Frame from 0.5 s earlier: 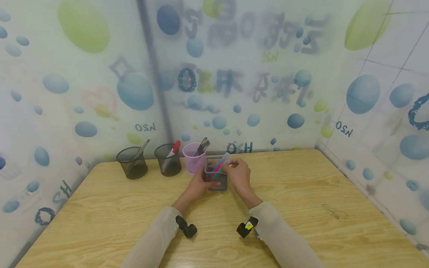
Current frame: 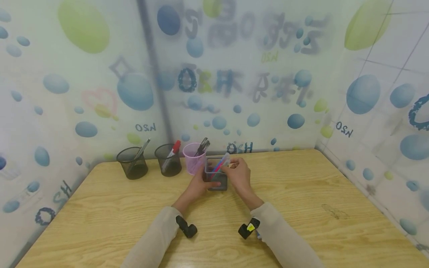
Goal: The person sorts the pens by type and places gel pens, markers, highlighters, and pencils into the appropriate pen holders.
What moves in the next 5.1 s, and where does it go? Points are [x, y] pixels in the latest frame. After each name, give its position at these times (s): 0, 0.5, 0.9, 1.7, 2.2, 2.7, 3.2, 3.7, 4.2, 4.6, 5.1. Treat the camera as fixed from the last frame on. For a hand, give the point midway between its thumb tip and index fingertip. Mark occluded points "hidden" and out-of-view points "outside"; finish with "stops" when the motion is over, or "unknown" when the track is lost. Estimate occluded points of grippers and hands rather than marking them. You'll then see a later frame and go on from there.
blue highlighter pen: [259, 237] [259, 237] [259, 237] [259, 237] [256, 219] [255, 221] [255, 222] [255, 220] [250, 205] [246, 190] [239, 171]
right hand: [222, 164] [225, 162] [230, 170] [249, 192] [247, 200] [246, 204] [247, 204] [248, 203] [245, 187] [246, 173] [246, 156]

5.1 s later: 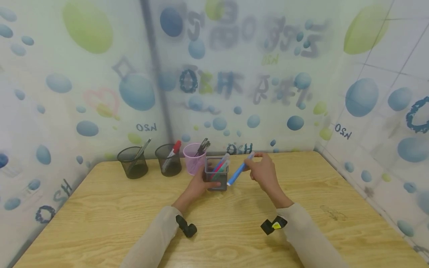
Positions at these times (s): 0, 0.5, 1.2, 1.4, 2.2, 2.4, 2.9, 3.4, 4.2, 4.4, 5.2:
blue highlighter pen: [241, 169] [237, 158] [225, 166] [223, 168] [221, 170] [221, 170] [221, 170] [220, 170] [228, 164] stops
gray square mesh pen holder: [217, 173] [217, 173] [217, 173] [217, 173] [217, 173] [217, 173] [217, 173] [217, 173] [219, 173] [222, 170] [226, 160]
left hand: [211, 173] [212, 173] [212, 173] [212, 173] [212, 173] [212, 173] [212, 173] [211, 172] [211, 179] [213, 176] [217, 166]
right hand: [246, 157] [244, 149] [228, 159] [225, 162] [224, 162] [224, 162] [225, 164] [224, 166] [225, 175] [228, 173] [230, 163]

